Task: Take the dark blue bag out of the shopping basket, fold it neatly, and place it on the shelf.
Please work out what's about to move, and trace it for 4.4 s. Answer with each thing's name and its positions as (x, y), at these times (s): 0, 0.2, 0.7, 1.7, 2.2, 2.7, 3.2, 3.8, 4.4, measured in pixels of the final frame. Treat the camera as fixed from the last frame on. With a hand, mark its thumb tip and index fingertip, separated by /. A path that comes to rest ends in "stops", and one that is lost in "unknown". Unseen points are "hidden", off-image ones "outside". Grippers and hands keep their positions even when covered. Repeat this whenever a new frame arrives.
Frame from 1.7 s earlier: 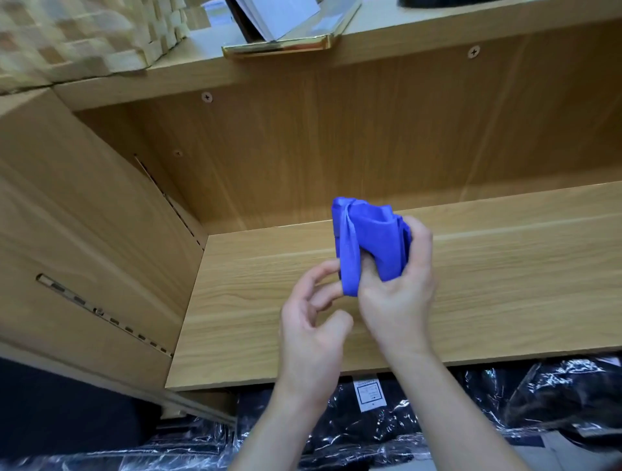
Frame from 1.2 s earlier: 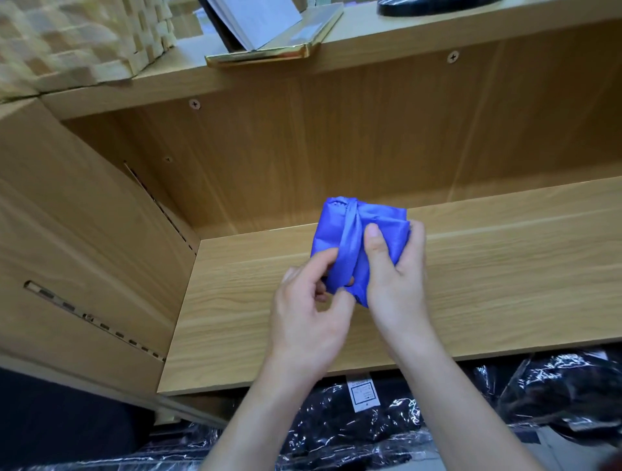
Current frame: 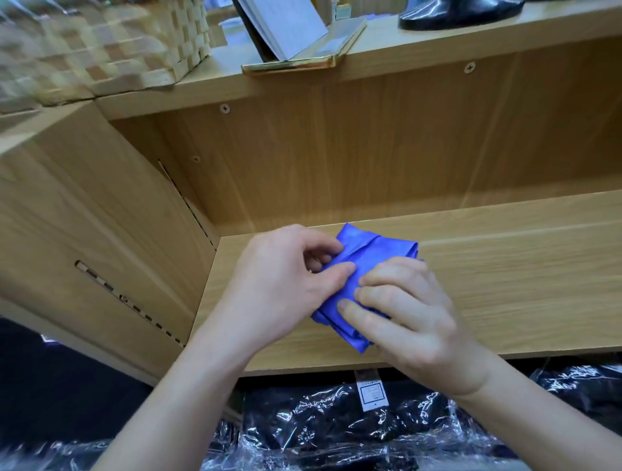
dark blue tote bag: (362, 272) (370, 291) (362, 286) (342, 338) (227, 353) (399, 351) outside outside outside
left hand: (353, 261)/(346, 256) (346, 286)/(346, 288) (328, 246)/(334, 238) (365, 298)/(356, 294) (299, 284)/(295, 273) (373, 290)/(382, 278) (570, 250)/(558, 231) outside outside
right hand: (357, 288)/(350, 294) (351, 300)/(351, 311) (365, 302)/(335, 292) (402, 238)/(399, 286) (314, 317)/(323, 260) (436, 313)/(441, 286) outside/(618, 265) outside outside

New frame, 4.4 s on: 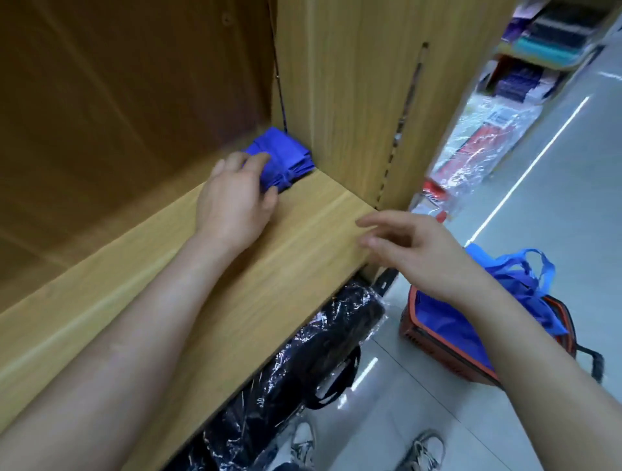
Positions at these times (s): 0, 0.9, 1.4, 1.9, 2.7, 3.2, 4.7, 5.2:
dark blue tote bag: (282, 157) hidden hidden hidden hidden (267, 154) stops
dark blue tote bag: hidden (523, 296) (480, 305) (588, 265) outside outside hidden outside
left hand: (273, 187)/(266, 157) (500, 300)/(499, 290) (471, 288)/(463, 282) (559, 247)/(559, 248) outside outside unknown
right hand: (362, 238)/(352, 226) (602, 329)/(599, 308) (521, 324)/(534, 308) (593, 307)/outside outside outside outside outside

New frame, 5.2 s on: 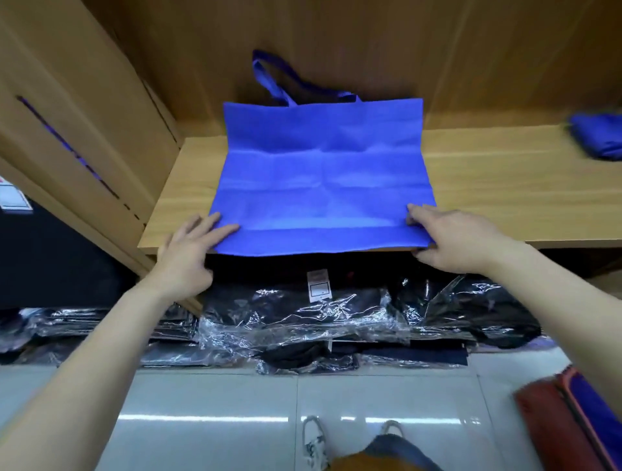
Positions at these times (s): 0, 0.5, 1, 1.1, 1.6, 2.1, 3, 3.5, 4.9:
dark blue tote bag: (323, 178) (322, 168) (321, 170) (319, 169) (315, 183) (310, 190) (308, 202) (308, 200) (302, 214)
left hand: (202, 269)/(235, 225) (221, 232)/(226, 231) (214, 227)/(218, 208) (211, 225)/(230, 210) (217, 248)/(231, 225) (200, 203)/(210, 205) (214, 208)/(196, 182) (250, 248)/(247, 212) (253, 218)/(258, 207)
right hand: (418, 253)/(405, 219) (397, 236)/(398, 233) (386, 216)/(401, 197) (387, 218)/(395, 192) (397, 253)/(387, 229) (411, 215)/(407, 214) (410, 199)/(432, 202) (335, 235)/(340, 203) (404, 209)/(412, 190)

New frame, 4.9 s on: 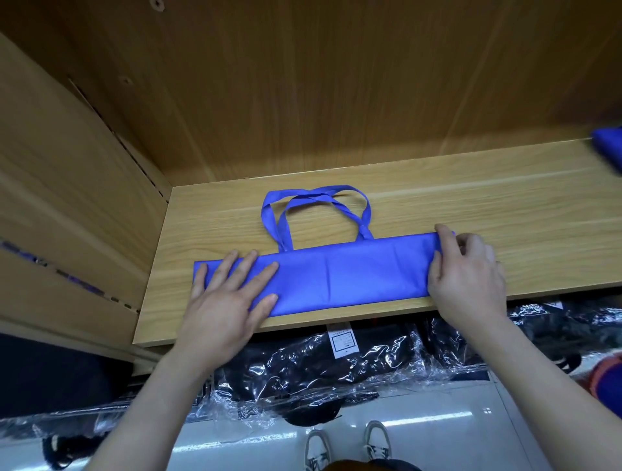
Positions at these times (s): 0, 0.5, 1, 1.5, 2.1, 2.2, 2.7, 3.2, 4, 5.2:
dark blue tote bag: (326, 275) (329, 280) (349, 302) (347, 299) (351, 288) (344, 257) (335, 236) (322, 241) (319, 281) (332, 276)
left hand: (272, 292)/(272, 270) (271, 377)/(267, 306) (318, 296)/(304, 274) (220, 243)/(227, 226) (321, 302)/(340, 287) (322, 282)/(325, 285) (332, 264)/(311, 256) (343, 326)/(321, 264) (300, 329)/(318, 301) (351, 281)/(310, 270)
right hand: (442, 258)/(446, 234) (411, 234)/(419, 210) (340, 255)/(355, 226) (346, 275)/(344, 261) (348, 255)/(346, 288) (377, 220)/(359, 280) (354, 231)/(369, 207) (338, 244)/(353, 233) (307, 248)/(309, 243) (361, 214)/(342, 243)

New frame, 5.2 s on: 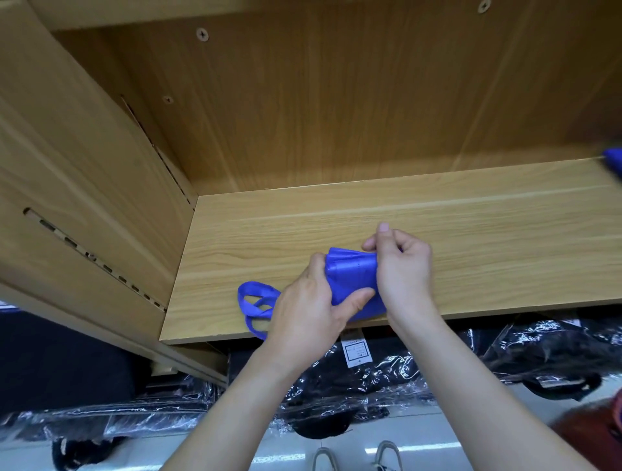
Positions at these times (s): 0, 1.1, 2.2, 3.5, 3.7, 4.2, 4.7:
dark blue tote bag: (352, 280) (409, 281) (397, 274) (397, 271) (397, 276) (406, 267) (412, 269)
left hand: (370, 285)/(331, 274) (322, 307)/(317, 301) (293, 261)/(301, 291) (299, 234)/(307, 197) (300, 252)/(306, 212) (364, 282)/(368, 279) (376, 285)/(376, 279)
right hand: (380, 223)/(362, 248) (420, 200)/(449, 250) (399, 205)/(436, 248) (385, 192)/(422, 241) (375, 199)/(418, 243) (380, 186)/(426, 231) (390, 183)/(442, 230)

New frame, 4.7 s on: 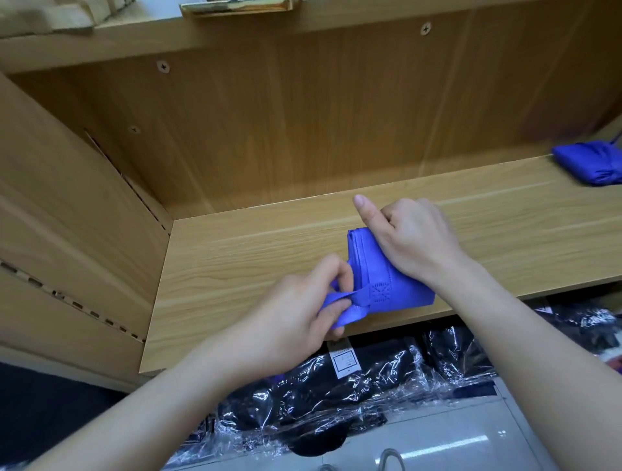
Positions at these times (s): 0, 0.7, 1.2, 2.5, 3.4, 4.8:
dark blue tote bag: (381, 277) (392, 289) (379, 297) (344, 260) (355, 243) (333, 289)
left hand: (349, 296)/(347, 290) (279, 280)/(285, 310) (316, 293)/(320, 222) (304, 280)/(320, 240) (244, 243)/(212, 194) (310, 308)/(310, 308)
right hand: (354, 197)/(406, 237) (376, 306)/(382, 269) (372, 297)/(366, 276) (355, 237)/(341, 230) (368, 242)/(376, 253) (343, 296)/(324, 279)

